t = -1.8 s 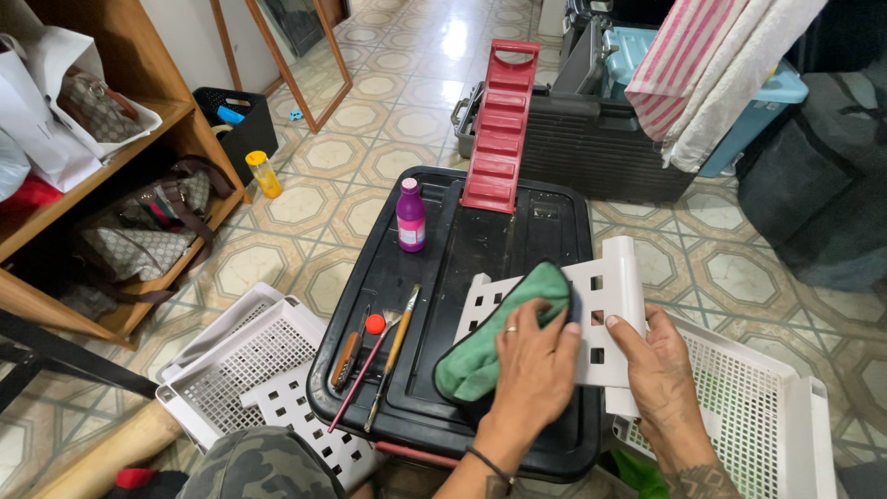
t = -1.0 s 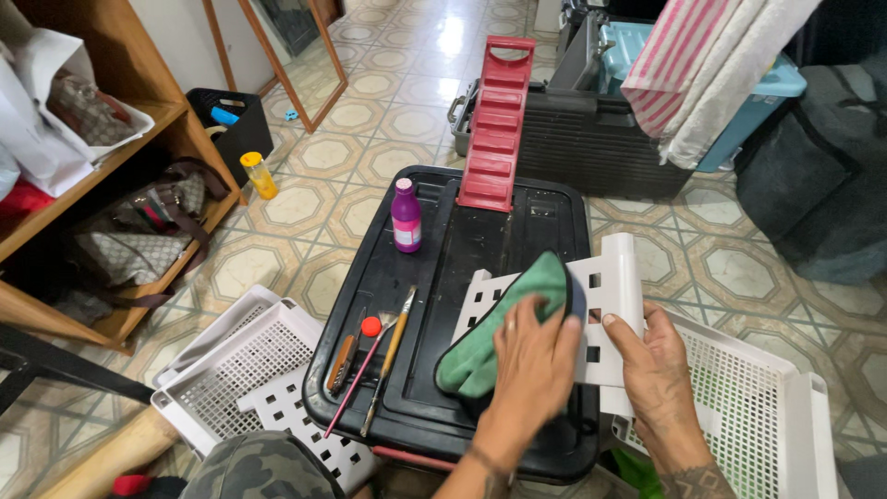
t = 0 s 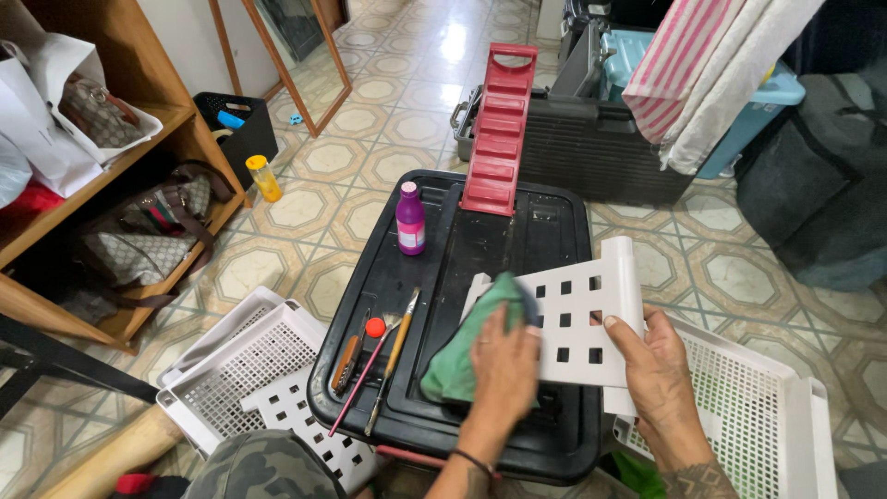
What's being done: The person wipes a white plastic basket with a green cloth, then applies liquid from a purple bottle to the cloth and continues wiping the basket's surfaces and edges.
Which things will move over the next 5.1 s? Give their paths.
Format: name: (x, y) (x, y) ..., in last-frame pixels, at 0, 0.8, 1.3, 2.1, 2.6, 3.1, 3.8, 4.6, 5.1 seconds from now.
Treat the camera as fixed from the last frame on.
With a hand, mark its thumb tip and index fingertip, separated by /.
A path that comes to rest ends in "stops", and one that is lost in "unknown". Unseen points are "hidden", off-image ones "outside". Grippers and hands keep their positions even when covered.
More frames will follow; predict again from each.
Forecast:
white plastic basket panel with square holes: (561, 320) (558, 317) (557, 321) (559, 333) (547, 335) stops
green and navy cloth: (480, 342) (512, 327) (513, 329) (468, 352) (497, 347) (496, 348) (501, 342) (501, 348) (499, 339)
left hand: (531, 332)/(529, 325) (577, 308)/(570, 287) (579, 309)/(577, 298) (496, 338)/(487, 323) (578, 372)/(561, 332) (564, 362)/(569, 332) (557, 342)/(575, 311) (553, 347)/(575, 315) (553, 329)/(572, 294)
right hand: (608, 318)/(613, 306) (608, 316)/(612, 303) (607, 316)/(612, 302) (609, 333)/(608, 312) (619, 340)/(604, 318) (610, 338)/(603, 314) (605, 337)/(602, 315) stops

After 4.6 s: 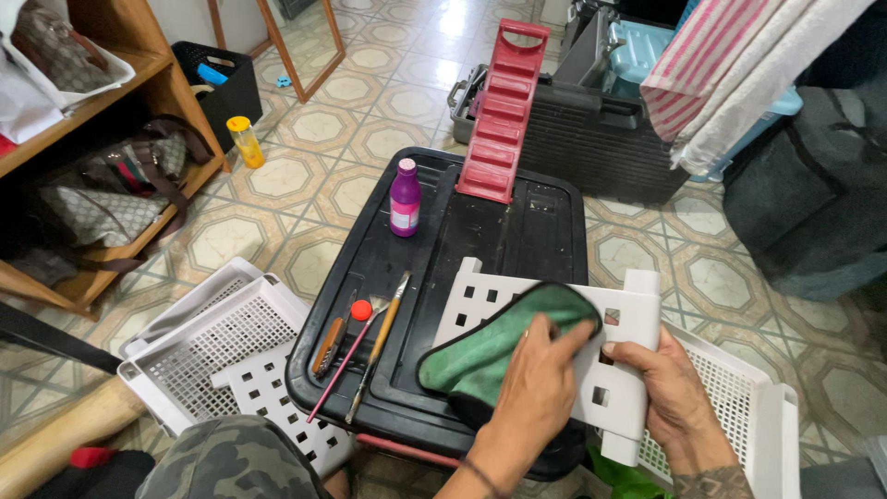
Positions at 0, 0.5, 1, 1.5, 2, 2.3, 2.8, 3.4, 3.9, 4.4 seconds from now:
green and navy cloth: (507, 352) (506, 342) (473, 357) (462, 350) (467, 347) (471, 346) (478, 342) (473, 339) (449, 357) (449, 344)
left hand: (564, 355)/(589, 323) (564, 336)/(587, 301) (510, 361)/(525, 329) (521, 330)/(521, 311) (509, 334)/(517, 309) (509, 340)/(520, 315) (524, 344)/(536, 316) (524, 335)/(534, 305) (441, 313)/(441, 296) (475, 295)/(463, 271)

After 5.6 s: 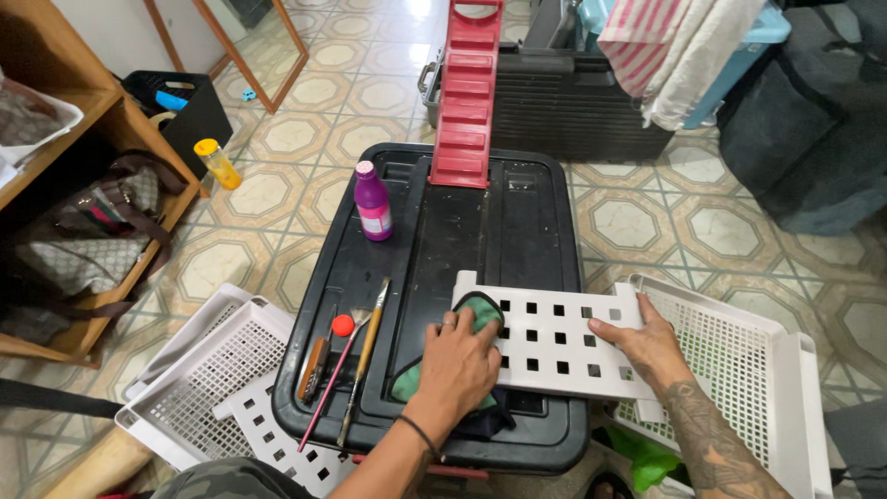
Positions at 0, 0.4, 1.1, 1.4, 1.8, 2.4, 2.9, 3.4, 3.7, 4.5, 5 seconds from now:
green and navy cloth: (455, 365) (449, 354) (453, 351) (451, 370) (452, 351) (455, 391) (459, 394) (460, 395) (460, 375) (507, 390) (447, 368)
left hand: (492, 350)/(494, 326) (493, 328)/(491, 305) (500, 323)/(495, 298) (499, 357)/(492, 326) (498, 324)/(490, 297) (508, 391)/(509, 359) (522, 397)/(516, 367) (526, 394)/(516, 365) (529, 357)/(519, 332) (596, 422)/(583, 372) (492, 386)/(452, 350)

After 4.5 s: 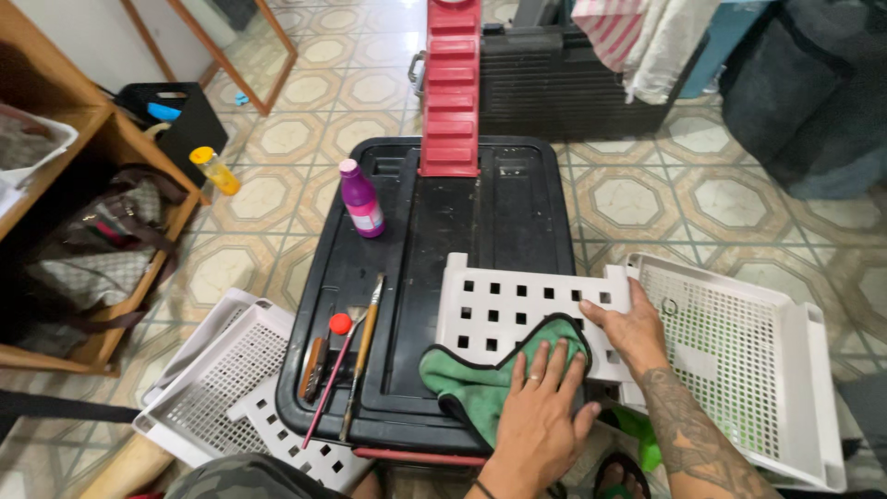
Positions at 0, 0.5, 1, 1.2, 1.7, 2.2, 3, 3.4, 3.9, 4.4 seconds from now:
white plastic basket panel with square holes: (535, 320) (534, 319) (533, 319) (534, 319) (534, 320) (539, 314) (537, 315) (540, 308) (541, 300) (536, 299)
green and navy cloth: (502, 378) (440, 361) (452, 372) (469, 378) (470, 383) (500, 379) (480, 383) (467, 389) (437, 397) (443, 411)
left hand: (591, 405)/(576, 355) (486, 376)/(444, 343) (486, 391)/(469, 350) (518, 397)/(509, 350) (511, 400)/(491, 354) (581, 394)/(553, 347) (499, 375)/(464, 338) (442, 384)/(449, 353) (440, 339)/(431, 315) (423, 336)/(416, 354)

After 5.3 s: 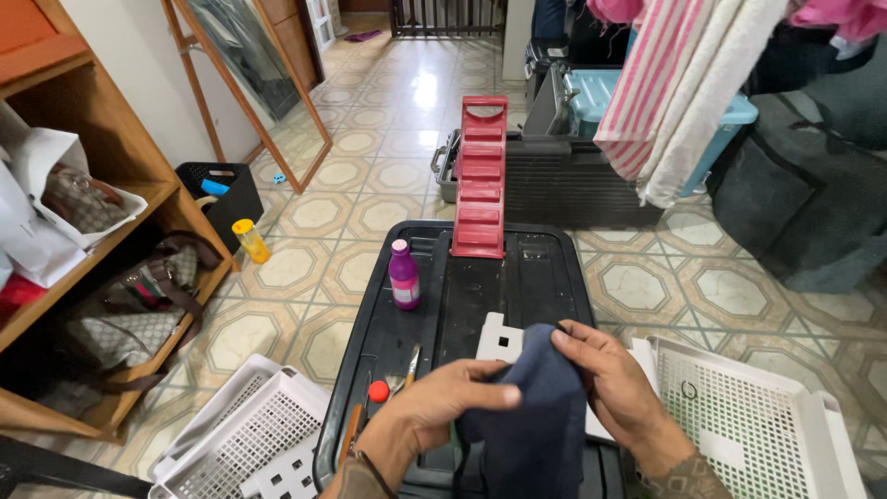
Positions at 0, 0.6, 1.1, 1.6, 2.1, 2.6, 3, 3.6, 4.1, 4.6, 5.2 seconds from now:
green and navy cloth: (534, 413) (514, 388) (515, 390) (503, 406) (484, 366) (456, 385) (369, 369) (368, 360) (385, 362) (395, 366) (405, 368)
purple bottle: (403, 277) (403, 277) (403, 277) (403, 277) (403, 277) (403, 277) (403, 277) (408, 278) (392, 275) (392, 256) (396, 246)
left hand: (515, 394)/(536, 380) (507, 388)/(519, 391) (488, 381)/(505, 392) (478, 351)/(496, 326) (497, 360)/(500, 341) (432, 327)/(449, 320) (335, 311)/(360, 323) (335, 304)/(354, 311) (348, 292)/(367, 300) (355, 294)/(375, 300) (362, 296)/(384, 303)
right hand: (561, 333)/(547, 334) (548, 323)/(534, 320) (544, 333)/(540, 325) (517, 367)/(490, 376) (496, 374)/(513, 330) (511, 361)/(487, 342) (418, 302)/(436, 261) (403, 300)/(413, 266) (399, 295)/(397, 251) (423, 275)/(398, 229) (428, 255)/(405, 220)

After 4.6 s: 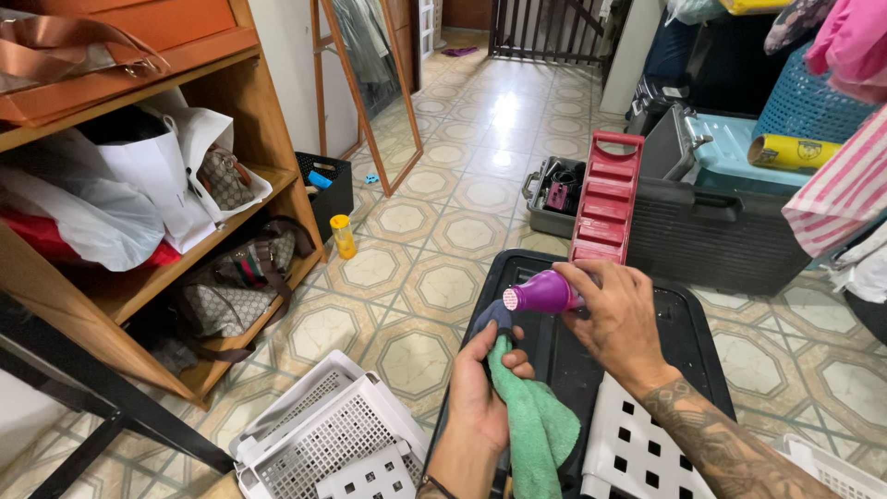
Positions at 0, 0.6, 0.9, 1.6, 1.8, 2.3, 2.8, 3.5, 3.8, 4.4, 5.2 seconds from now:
white plastic basket panel with square holes: (663, 455) (663, 455) (663, 455) (663, 455) (663, 455) (663, 455) (663, 455) (663, 455) (663, 455) (642, 435) (655, 446)
green and navy cloth: (529, 410) (539, 414) (539, 413) (540, 411) (539, 410) (530, 404) (536, 401) (572, 417) (597, 455) (604, 498) outside
purple bottle: (549, 292) (557, 283) (558, 281) (558, 280) (556, 281) (535, 310) (534, 321) (516, 323) stops
left hand: (491, 323)/(514, 334) (497, 326)/(522, 338) (498, 326)/(523, 339) (500, 327)/(525, 338) (497, 323)/(523, 334) (490, 323)/(515, 335) (497, 319)/(521, 331) (570, 351)/(573, 338) (619, 397)/(613, 379) (616, 458)/(604, 432) (626, 496)/(612, 483)
right hand: (568, 316)/(558, 264) (577, 296)/(567, 257) (579, 298)/(569, 254) (579, 293)/(567, 251) (571, 301)/(568, 253) (521, 331)/(537, 303) (521, 349)/(535, 319) (620, 411)/(646, 333) (705, 467)/(733, 393) (761, 494)/(796, 468) outside

